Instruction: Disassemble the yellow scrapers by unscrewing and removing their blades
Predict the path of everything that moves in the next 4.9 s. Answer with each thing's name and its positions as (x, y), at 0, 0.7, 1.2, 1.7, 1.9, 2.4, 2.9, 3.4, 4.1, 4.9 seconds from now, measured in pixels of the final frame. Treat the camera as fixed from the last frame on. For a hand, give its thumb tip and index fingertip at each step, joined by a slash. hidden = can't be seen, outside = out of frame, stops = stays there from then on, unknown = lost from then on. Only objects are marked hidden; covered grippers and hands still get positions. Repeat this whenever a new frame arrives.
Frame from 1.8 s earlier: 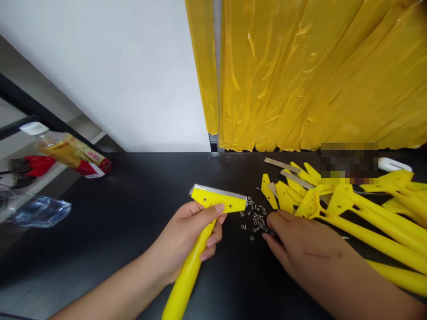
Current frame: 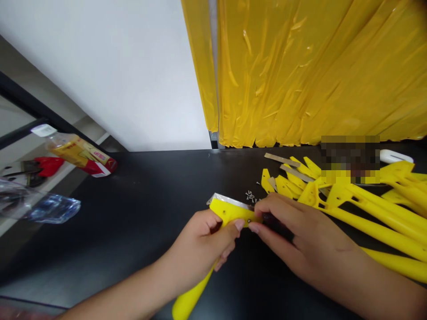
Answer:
yellow scraper with blade: (211, 258) (212, 252) stops
small red and black screwdriver: (277, 225) (294, 234) (272, 225) (280, 219) (276, 221) (282, 218) (284, 217) (277, 216) (267, 220) (281, 221)
left hand: (246, 220)/(236, 241) (242, 212)/(235, 230) (244, 215)/(236, 233) (244, 210)/(234, 228) stops
right hand: (260, 219)/(257, 223) (290, 247)/(284, 235) (289, 232)/(269, 228) (286, 227)/(266, 216) (289, 237)/(263, 225) (286, 216)/(301, 226) (286, 224)/(287, 224) (280, 218)/(278, 217) (290, 237)/(272, 238) (296, 232)/(287, 233)

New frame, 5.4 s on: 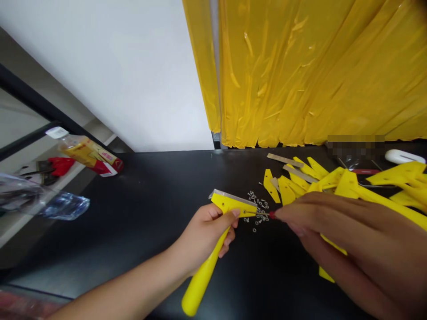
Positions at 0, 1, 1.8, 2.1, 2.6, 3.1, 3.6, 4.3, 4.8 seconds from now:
yellow scraper with blade: (216, 249) (208, 244) (207, 226) (206, 227) (232, 267) (232, 264) (229, 261) (225, 244) (215, 230)
small red and black screwdriver: (278, 217) (273, 212) (285, 218) (259, 237) (285, 213) (279, 211) (276, 212) (280, 196) (290, 183)
left hand: (243, 210)/(235, 228) (231, 203)/(224, 225) (212, 187)/(217, 189) (211, 186)/(216, 188) (251, 236)/(264, 249) (255, 235)/(263, 249) (254, 233)/(257, 249) (245, 215)/(245, 221) (229, 194)/(229, 202)

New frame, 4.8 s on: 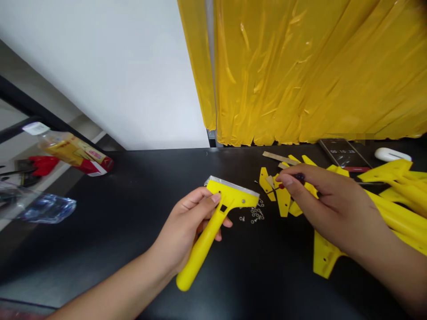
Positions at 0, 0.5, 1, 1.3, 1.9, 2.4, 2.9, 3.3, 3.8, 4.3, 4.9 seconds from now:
yellow scraper with blade: (209, 231) (209, 232) (210, 231) (210, 230) (210, 230) (210, 231) (209, 231) (210, 231) (211, 230) (215, 247) (215, 251)
small red and black screwdriver: (286, 182) (280, 177) (280, 178) (281, 178) (281, 177) (283, 176) (284, 174) (286, 170) (287, 169) (288, 190) (282, 203)
left hand: (225, 194)/(224, 201) (224, 194)/(222, 203) (224, 194)/(221, 203) (224, 194)/(220, 203) (225, 194)/(222, 203) (225, 195)/(222, 202) (225, 195)/(222, 202) (225, 195)/(223, 203) (226, 195)/(225, 202) (239, 215)/(238, 215) (240, 217)/(239, 218)
right hand: (282, 178)/(278, 182) (278, 177)/(272, 174) (278, 178)/(272, 176) (282, 179)/(277, 176) (280, 175)/(275, 176) (283, 174)/(277, 174) (284, 171)/(278, 174) (288, 164)/(283, 171) (289, 164)/(283, 169) (301, 184)/(288, 186) (293, 197)/(281, 199)

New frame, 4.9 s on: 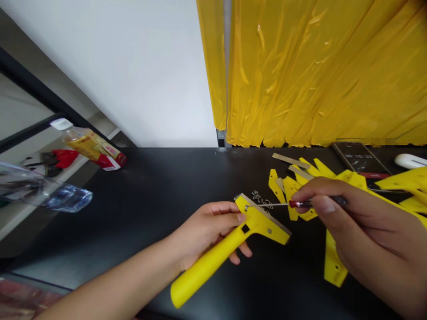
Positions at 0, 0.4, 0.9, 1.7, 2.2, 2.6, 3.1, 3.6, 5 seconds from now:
yellow scraper with blade: (223, 248) (224, 247) (224, 246) (226, 246) (227, 247) (221, 238) (207, 231) (212, 231) (214, 230)
small red and black screwdriver: (296, 204) (294, 204) (295, 208) (299, 219) (298, 224) (289, 216) (274, 213) (275, 208) (273, 209)
left hand: (250, 216)/(248, 217) (250, 216)/(248, 217) (250, 214)/(247, 215) (252, 218)/(249, 219) (252, 217)/(249, 219) (244, 207)/(238, 207) (229, 197)/(226, 196) (231, 194)/(225, 191) (232, 194)/(224, 192)
right hand: (309, 198)/(295, 200) (303, 200)/(291, 203) (303, 203)/(293, 208) (305, 217)/(293, 221) (304, 230)/(289, 230) (292, 231)/(281, 214) (274, 220)/(275, 218) (279, 215)/(277, 208) (273, 213)/(272, 210)

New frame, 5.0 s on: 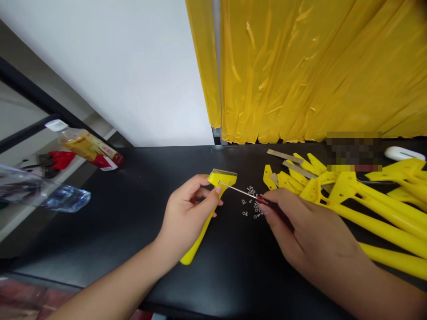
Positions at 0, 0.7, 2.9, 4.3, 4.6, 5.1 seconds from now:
yellow scraper with blade: (205, 222) (207, 227) (162, 183) stops
small red and black screwdriver: (264, 202) (261, 206) (315, 238) (298, 188) stops
yellow scraper handle without blade: hidden hidden (315, 256) (234, 237) (232, 239) (235, 233)
yellow clamp plate with two holes: (287, 185) (287, 185) (287, 185) (295, 207) (297, 207) (293, 201)
left hand: (225, 189)/(218, 188) (228, 192)/(227, 187) (284, 290)/(269, 197) (251, 207)/(254, 213) (251, 209)/(254, 216) (253, 205)/(258, 222)
right hand: (264, 206)/(263, 203) (260, 206)/(269, 227) (298, 240)/(302, 242) (284, 190)/(297, 189) (288, 189)/(298, 191) (286, 184)/(295, 190)

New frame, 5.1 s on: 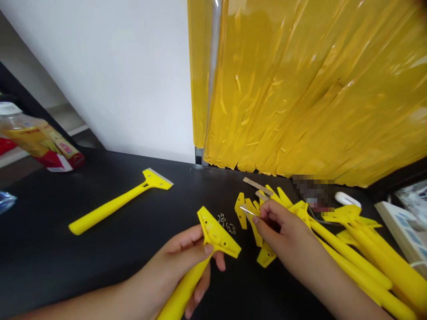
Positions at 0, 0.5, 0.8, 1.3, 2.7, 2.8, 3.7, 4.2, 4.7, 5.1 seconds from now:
small red and black screwdriver: (267, 221) (258, 249) (245, 292) (261, 235) (268, 221) (272, 218) (261, 260) (253, 257) (252, 260) (254, 266)
yellow scraper handle without blade: (193, 276) (181, 267) (184, 266) (187, 266) (185, 280) (185, 282) (188, 299) (189, 294) outside outside
yellow clamp plate with two holes: (260, 238) (246, 258) (234, 302) (248, 307) stops
silver metal scraper blade: (247, 214) (247, 214) (247, 214) (251, 219) (253, 210) (255, 211) (229, 233) (221, 238) (222, 250) (223, 266)
left hand: (219, 240)/(222, 261) (202, 221)/(208, 244) (204, 222)/(209, 245) (208, 225)/(210, 246) (214, 232)/(214, 253) (217, 235)/(215, 254) (232, 267)/(224, 275) (227, 252)/(226, 258) (228, 262)/(214, 278) (230, 265)/(216, 291)
right hand: (257, 218)/(264, 225) (248, 251)/(248, 259) (250, 297)/(237, 303) (262, 233)/(263, 232) (264, 221)/(266, 228) (262, 218)/(264, 227) (243, 244)/(235, 244) (235, 252)/(220, 231) (227, 256)/(234, 271) (220, 272)/(238, 282)

